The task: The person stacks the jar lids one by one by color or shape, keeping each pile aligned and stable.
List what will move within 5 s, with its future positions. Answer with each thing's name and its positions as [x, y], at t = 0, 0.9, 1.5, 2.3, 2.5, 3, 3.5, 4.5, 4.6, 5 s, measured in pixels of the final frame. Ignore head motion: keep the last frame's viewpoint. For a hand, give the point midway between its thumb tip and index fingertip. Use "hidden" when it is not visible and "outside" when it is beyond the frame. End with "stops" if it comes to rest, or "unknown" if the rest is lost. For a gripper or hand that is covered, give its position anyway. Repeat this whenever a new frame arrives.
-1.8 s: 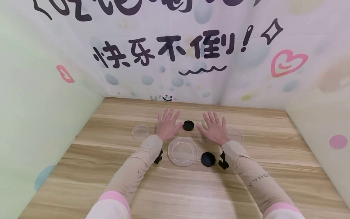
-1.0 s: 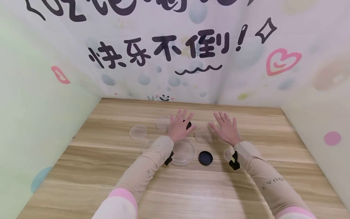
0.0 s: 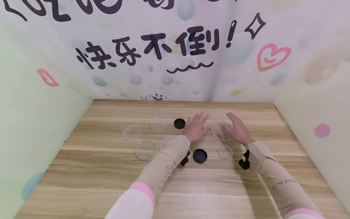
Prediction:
large clear plastic lid: [223, 132] [223, 132] [223, 132] [224, 134] [224, 134] [225, 134] [227, 135] [226, 130] [226, 129] [219, 126]
left hand: [209, 121] [217, 123] [216, 126] [216, 132] stops
right hand: [224, 120] [233, 127] [233, 129] [233, 131] [233, 131] [234, 132] [237, 130] [236, 124] [235, 123] [229, 122]

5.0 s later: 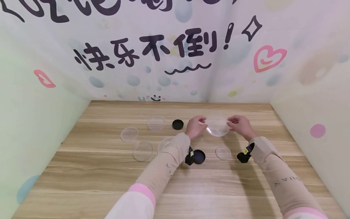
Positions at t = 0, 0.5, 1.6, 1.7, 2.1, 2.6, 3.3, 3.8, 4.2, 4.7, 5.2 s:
large clear plastic lid: [217, 127] [206, 126] [184, 134] [182, 135] [177, 141] [173, 148] [171, 150] stops
left hand: [206, 122] [195, 119] [175, 128] [173, 129] [169, 133] [166, 138] [164, 141] stops
right hand: [227, 122] [216, 122] [195, 128] [194, 129] [188, 134] [184, 138] [180, 140] stops

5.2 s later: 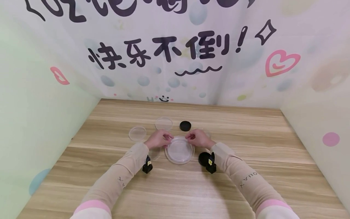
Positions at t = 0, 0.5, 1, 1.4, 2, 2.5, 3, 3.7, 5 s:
medium clear plastic lid: [151, 151] [151, 151] [151, 151] [151, 151] [151, 151] [151, 151] [149, 151] [149, 151] [167, 139]
left hand: [172, 141] [168, 136] [158, 134] [150, 136] [141, 143] [141, 147] [141, 146] [141, 145] [160, 134]
right hand: [187, 140] [186, 139] [178, 135] [164, 136] [155, 140] [154, 140] [153, 141] [154, 141] [173, 132]

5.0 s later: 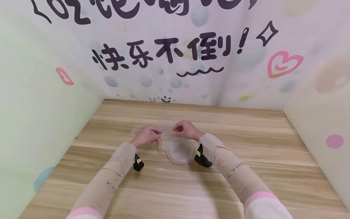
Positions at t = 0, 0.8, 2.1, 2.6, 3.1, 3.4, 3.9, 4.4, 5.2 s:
medium clear plastic lid: [168, 139] [179, 145] [180, 147] stops
left hand: [161, 134] [172, 138] [174, 143] [174, 143] [174, 142] [174, 142] [173, 138] [167, 130] [161, 124]
right hand: [174, 132] [185, 136] [187, 141] [187, 141] [186, 141] [186, 141] [185, 139] [180, 131] [172, 123]

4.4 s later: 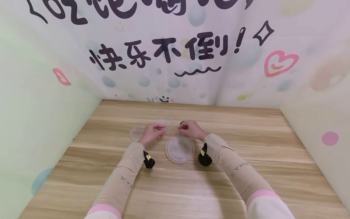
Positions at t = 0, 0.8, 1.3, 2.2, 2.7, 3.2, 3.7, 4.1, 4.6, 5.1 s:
smaller clear plastic lid: [165, 124] [165, 124] [164, 125] [164, 127] [164, 128] [164, 128] [165, 129] [164, 127] [170, 127] [176, 130]
left hand: [165, 130] [159, 124] [159, 124] [159, 129] [157, 128] [156, 128] [156, 128] [156, 126] [161, 126] [166, 127]
right hand: [178, 130] [170, 123] [169, 123] [170, 127] [173, 129] [173, 129] [172, 126] [173, 124] [178, 124] [183, 125]

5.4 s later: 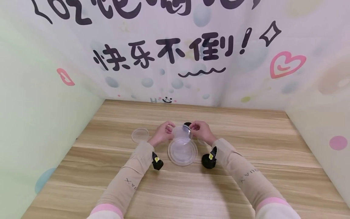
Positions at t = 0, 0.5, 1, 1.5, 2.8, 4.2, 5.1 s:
smaller clear plastic lid: [182, 134] [184, 141] [184, 146] [184, 149] stops
left hand: [173, 132] [177, 136] [177, 140] [176, 143] [177, 141] [188, 130] [198, 132]
right hand: [189, 130] [191, 135] [191, 139] [190, 143] [190, 142] [209, 131] [213, 131]

